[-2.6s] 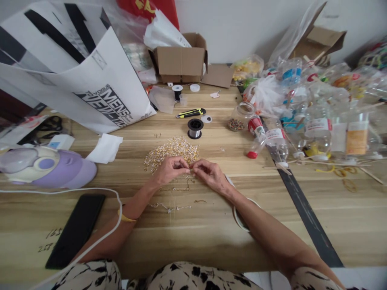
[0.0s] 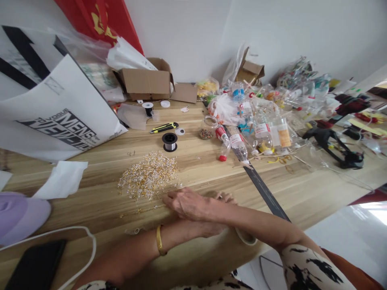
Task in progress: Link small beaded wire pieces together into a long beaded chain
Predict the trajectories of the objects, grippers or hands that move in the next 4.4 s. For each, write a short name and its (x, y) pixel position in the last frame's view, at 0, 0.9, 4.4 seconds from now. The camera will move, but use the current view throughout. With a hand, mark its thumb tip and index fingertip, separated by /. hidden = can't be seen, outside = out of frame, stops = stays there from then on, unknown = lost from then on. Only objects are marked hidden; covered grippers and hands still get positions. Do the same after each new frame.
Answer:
right hand: (175, 205)/(167, 208) (167, 188)/(163, 190) unknown

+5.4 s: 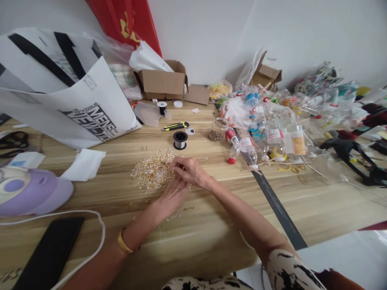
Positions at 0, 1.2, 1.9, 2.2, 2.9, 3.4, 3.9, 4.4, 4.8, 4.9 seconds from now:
short beaded wire chain: (174, 167) (186, 166) (188, 174) (187, 176) (181, 175) (186, 172) stops
left hand: (186, 184)/(193, 180) (176, 176)/(179, 176) (186, 183)/(185, 188) (185, 180)/(187, 183) (182, 175)/(181, 178) (174, 173)/(173, 176) (170, 172)/(170, 175) (180, 176)/(177, 179) stops
right hand: (175, 169)/(172, 171) (188, 164)/(190, 167) (190, 165)/(191, 168) (188, 168)/(190, 171) (181, 173)/(183, 176) (187, 167)/(190, 170) (186, 170)/(187, 174) stops

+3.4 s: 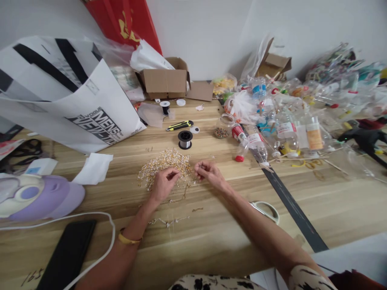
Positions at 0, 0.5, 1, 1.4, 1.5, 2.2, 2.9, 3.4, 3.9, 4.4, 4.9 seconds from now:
left hand: (181, 174)/(180, 177) (177, 173)/(177, 176) (187, 177)/(185, 179) (186, 177)/(185, 180) (186, 177)/(185, 180) (185, 174)/(185, 177) (192, 178)/(189, 177) (194, 185)/(193, 184) (194, 187)/(194, 186) (194, 182)/(191, 184) (195, 180)/(190, 181)

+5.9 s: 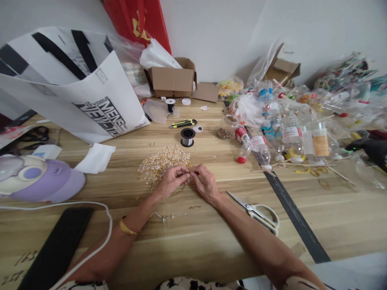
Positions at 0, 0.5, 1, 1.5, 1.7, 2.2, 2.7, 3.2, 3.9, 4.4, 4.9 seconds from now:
left hand: (193, 176)/(190, 175) (192, 172)/(188, 177) (191, 170)/(188, 179) (190, 171)/(187, 178) (189, 170)/(186, 177) (191, 173)/(187, 177) (188, 171)/(184, 176) (190, 173)/(184, 176) (187, 170)/(184, 174) stops

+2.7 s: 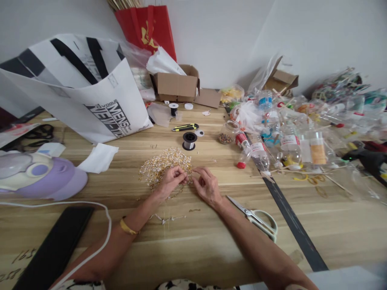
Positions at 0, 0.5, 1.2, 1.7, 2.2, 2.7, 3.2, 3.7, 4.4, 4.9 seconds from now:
left hand: (190, 174)/(185, 178) (192, 175)/(186, 179) (189, 173)/(186, 177) (189, 172)/(186, 176) (190, 171)/(189, 176) (194, 181)/(191, 182) (194, 182)/(192, 184) (194, 181)/(193, 183) (194, 182)/(191, 184) (189, 182)/(191, 184)
right hand: (193, 179)/(191, 171) (195, 181)/(189, 172) (194, 179)/(193, 176) (192, 178)/(190, 179) (193, 176)/(193, 179) stops

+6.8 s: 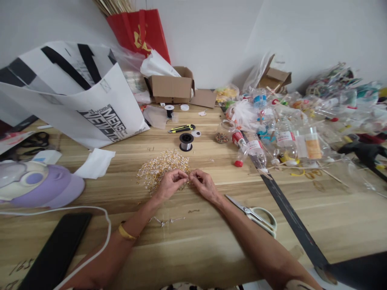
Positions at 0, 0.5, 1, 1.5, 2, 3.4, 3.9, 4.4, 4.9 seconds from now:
left hand: (188, 180)/(188, 178) (190, 183)/(189, 181) (188, 179)/(186, 181) (189, 176)/(184, 178) (185, 172)/(181, 176) (183, 170)/(180, 174) (187, 172)/(184, 176) (189, 174)/(186, 177) (192, 181)/(190, 182)

